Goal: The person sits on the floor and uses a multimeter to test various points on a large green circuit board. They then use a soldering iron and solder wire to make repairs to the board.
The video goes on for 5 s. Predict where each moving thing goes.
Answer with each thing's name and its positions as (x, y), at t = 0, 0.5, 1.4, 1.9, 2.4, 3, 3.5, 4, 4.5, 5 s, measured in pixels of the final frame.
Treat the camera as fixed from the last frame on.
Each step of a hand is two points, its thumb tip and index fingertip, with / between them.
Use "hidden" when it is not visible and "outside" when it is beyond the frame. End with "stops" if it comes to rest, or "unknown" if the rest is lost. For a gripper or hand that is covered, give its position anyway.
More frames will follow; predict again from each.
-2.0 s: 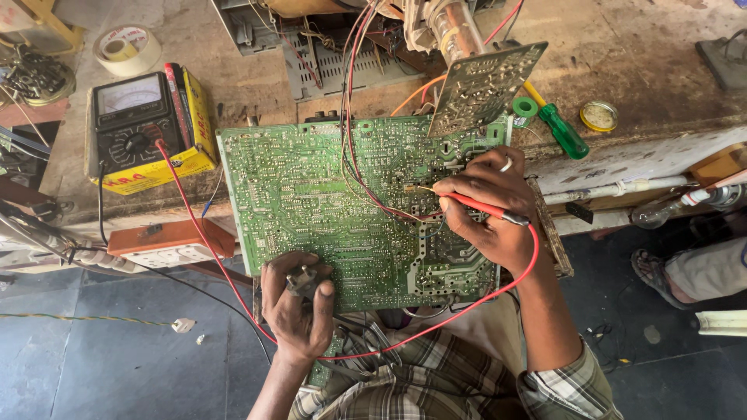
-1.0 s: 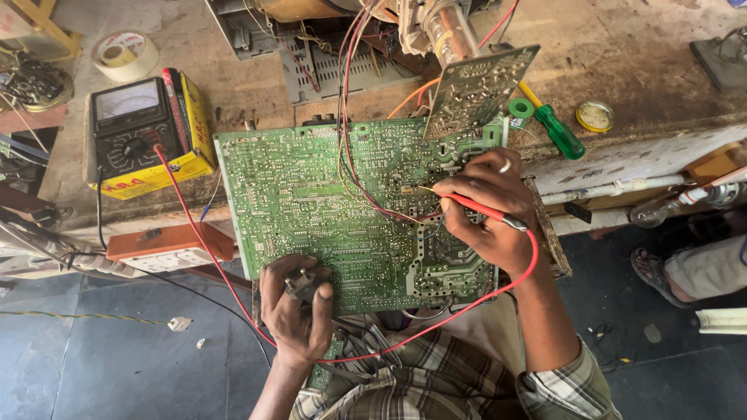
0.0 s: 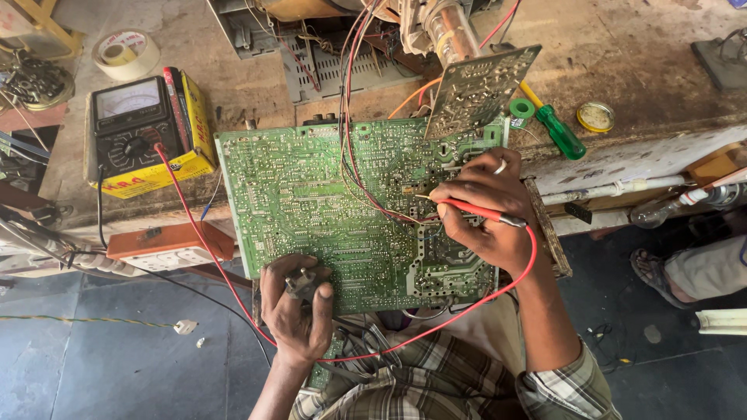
red multimeter probe: (475, 209) (478, 208) (571, 250) hidden hidden hidden hidden hidden (525, 240) (525, 240)
red toothbrush: hidden hidden hidden hidden hidden hidden hidden hidden (636, 189) (692, 123)
right hand: (440, 205)/(440, 194) (446, 201)/(443, 186) (556, 253)/(549, 223) (505, 223)/(505, 220) (493, 211)/(493, 210) (496, 208)/(497, 213) (491, 208)/(491, 198) (521, 219)/(526, 203) (708, 204)/(719, 197) outside

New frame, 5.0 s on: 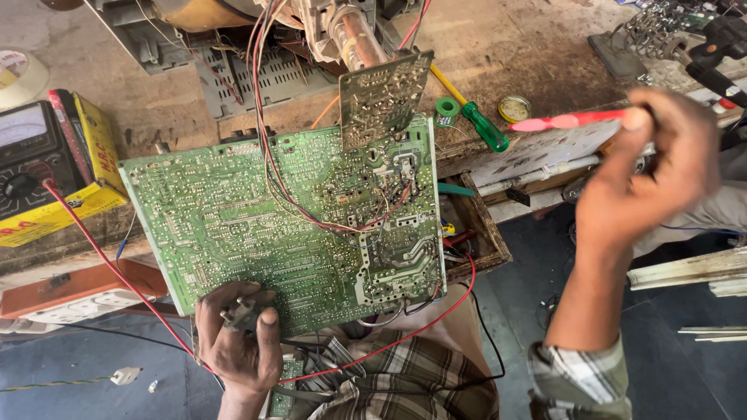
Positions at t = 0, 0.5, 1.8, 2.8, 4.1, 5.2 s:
red toothbrush: (581, 118) (541, 98) (410, 175) (400, 200) (506, 153) hidden
right hand: (642, 118)/(634, 105) (577, 54)/(575, 23) (425, 185)/(434, 175) (429, 190)/(434, 189) (507, 171)/(521, 169) (464, 259)/(457, 245)

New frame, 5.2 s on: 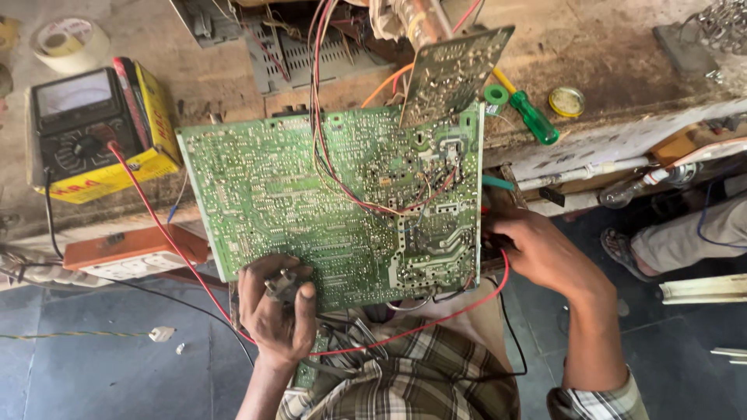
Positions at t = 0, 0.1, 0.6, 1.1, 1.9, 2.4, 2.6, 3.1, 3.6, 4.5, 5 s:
red multimeter probe: (495, 237) (506, 237) (490, 196) (478, 207) (474, 208) (474, 210) (471, 207) (470, 208) (469, 207) (465, 183) (465, 179)
right hand: (494, 251)/(488, 236) (498, 249)/(499, 233) (484, 214)/(490, 193) (447, 184)/(449, 175) (441, 183)/(441, 172) (441, 184)/(440, 176) (440, 184)/(440, 173) (441, 184)/(439, 174) (444, 185)/(440, 177) (439, 164)/(445, 147) (447, 170)/(448, 150)

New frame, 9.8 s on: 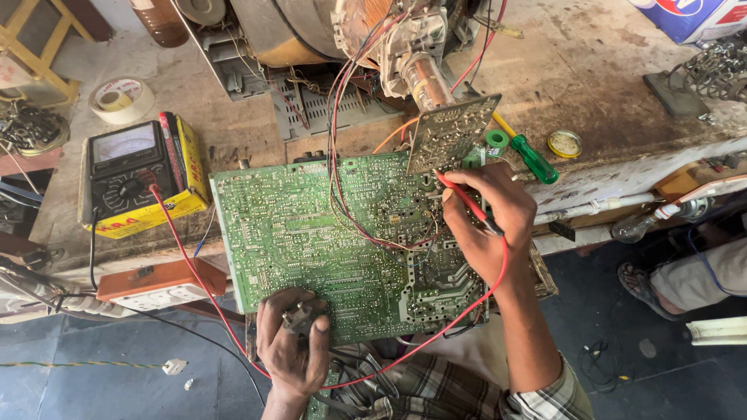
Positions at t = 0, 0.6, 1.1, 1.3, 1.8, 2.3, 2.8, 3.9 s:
red multimeter probe: (469, 203) (473, 198) (461, 204) (463, 203) (508, 225) (489, 235) (485, 237) (481, 206)
right hand: (449, 190)/(449, 172) (450, 189)/(449, 171) (446, 192)/(446, 173) (445, 193)/(443, 176) (488, 217)/(500, 201) (470, 221)/(477, 206) (466, 219)/(472, 205) (459, 195)/(461, 184)

